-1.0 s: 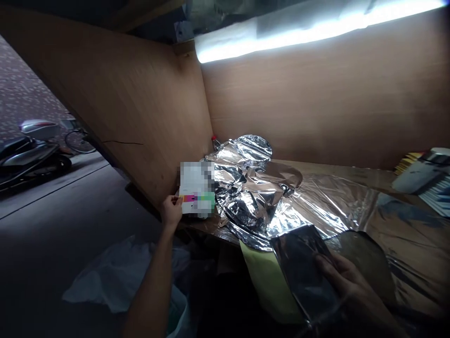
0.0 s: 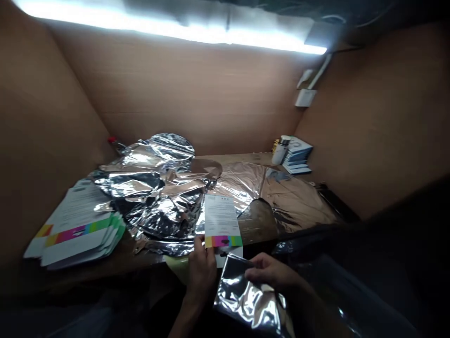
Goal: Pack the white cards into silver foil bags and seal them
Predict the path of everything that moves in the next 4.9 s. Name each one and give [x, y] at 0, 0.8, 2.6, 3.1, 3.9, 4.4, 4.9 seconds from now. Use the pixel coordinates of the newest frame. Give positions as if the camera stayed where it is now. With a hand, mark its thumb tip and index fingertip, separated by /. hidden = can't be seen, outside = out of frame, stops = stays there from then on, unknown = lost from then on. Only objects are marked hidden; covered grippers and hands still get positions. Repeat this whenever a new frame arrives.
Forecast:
white card sleeve with a rainbow stripe: [222, 225] [235, 230] [214, 217] [226, 215] [243, 223] [243, 216] [242, 214]
folded silver foil balloon: [250, 299] hidden [247, 258] [235, 258] hidden hidden hidden
left hand: [208, 242]/[208, 238] [230, 257]/[229, 256] [207, 229]/[225, 216] [216, 217]/[247, 214] [246, 227]/[248, 213] [239, 239]/[237, 237] [238, 227]/[236, 230]

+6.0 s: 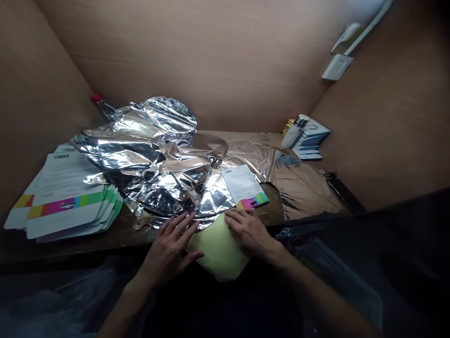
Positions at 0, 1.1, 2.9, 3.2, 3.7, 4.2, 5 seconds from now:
white card sleeve with a rainbow stripe: [244, 187] [244, 187] [242, 185] [244, 193] [283, 148] [305, 152] [305, 152]
silver foil number balloon: [274, 169] [274, 169] [274, 169] [274, 169] [274, 169] [274, 169] [306, 201]
left hand: [198, 247]/[201, 223] [209, 243]/[214, 221] [242, 194]/[231, 180] [248, 194]/[249, 187] [251, 182]/[268, 167] [294, 236]/[308, 224] [325, 273]/[335, 266]
right hand: [232, 229]/[221, 219] [228, 229]/[225, 232] [253, 183]/[255, 182] [291, 180]/[280, 189] [311, 160]/[302, 167] [357, 140]/[347, 143] [367, 250]/[356, 259]

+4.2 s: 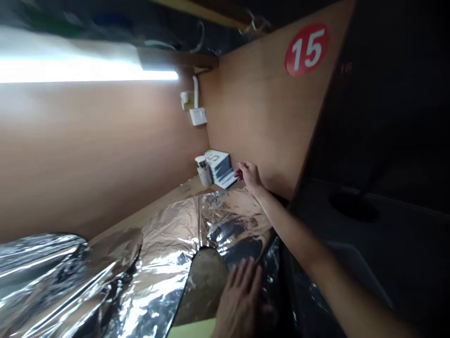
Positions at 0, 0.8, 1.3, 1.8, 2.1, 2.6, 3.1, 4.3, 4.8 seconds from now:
silver foil number balloon: [204, 227] [248, 239] [251, 239] [252, 243] [261, 240] [248, 231] [231, 225] [191, 229] [180, 240]
left hand: [259, 301]/[261, 273] [305, 332]/[306, 311] [313, 330]/[294, 326] [238, 225]/[230, 219] [263, 225]/[253, 223] [229, 197]/[223, 203] [225, 187]/[223, 185] [182, 238]/[180, 230] [132, 288]/[128, 277]
right hand: [242, 164]/[240, 168] [312, 260]/[314, 274] [323, 263]/[311, 268] [312, 273]/[316, 285] [320, 257]/[326, 240] [315, 320]/[300, 309] [247, 230]/[242, 218] [175, 236]/[180, 221] [201, 212]/[206, 207]

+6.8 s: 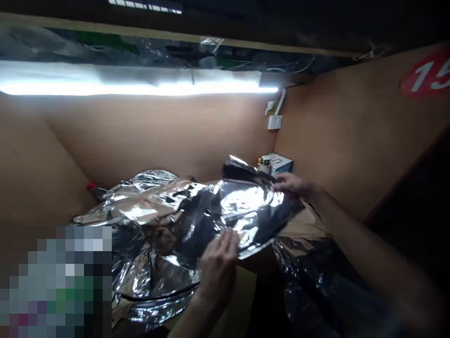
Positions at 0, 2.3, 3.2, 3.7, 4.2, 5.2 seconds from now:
silver foil number balloon: [229, 214] [248, 240] [256, 253] [265, 252] [249, 237] [250, 236]
right hand: [268, 187]/[272, 188] [286, 214]/[285, 205] [282, 296]/[268, 280] [306, 281]/[290, 275] [279, 231]/[285, 238] [288, 260]/[279, 253]

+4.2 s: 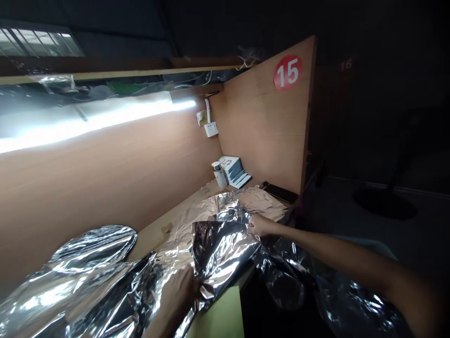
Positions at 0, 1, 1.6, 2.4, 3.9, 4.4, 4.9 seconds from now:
silver foil number balloon: [222, 252] [222, 251] [217, 243] [216, 246] [232, 251] [223, 284] [201, 283]
left hand: [201, 271]/[202, 272] [221, 301]/[225, 283] [205, 255]/[202, 253] [201, 247]/[199, 249] [223, 240]/[230, 243] [201, 258]/[207, 258] [174, 252]/[182, 243]
right hand: [248, 230]/[255, 233] [261, 254]/[252, 252] unknown

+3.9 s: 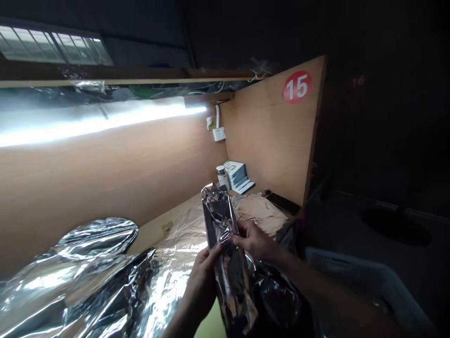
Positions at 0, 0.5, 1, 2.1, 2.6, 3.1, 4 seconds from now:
silver foil number balloon: [229, 255] [217, 288] [195, 284] [194, 306] [196, 287] [179, 319] outside
left hand: [220, 243]/[227, 248] [197, 259]/[204, 260] [172, 250]/[181, 243] [188, 285]/[196, 276] [185, 323]/[193, 291] [155, 303]/[170, 301] outside
right hand: [229, 235]/[227, 228] [206, 250]/[205, 254] [181, 239]/[178, 246] [214, 331]/outside [195, 288]/[194, 276] [170, 278]/[178, 285] [176, 332]/[175, 317]

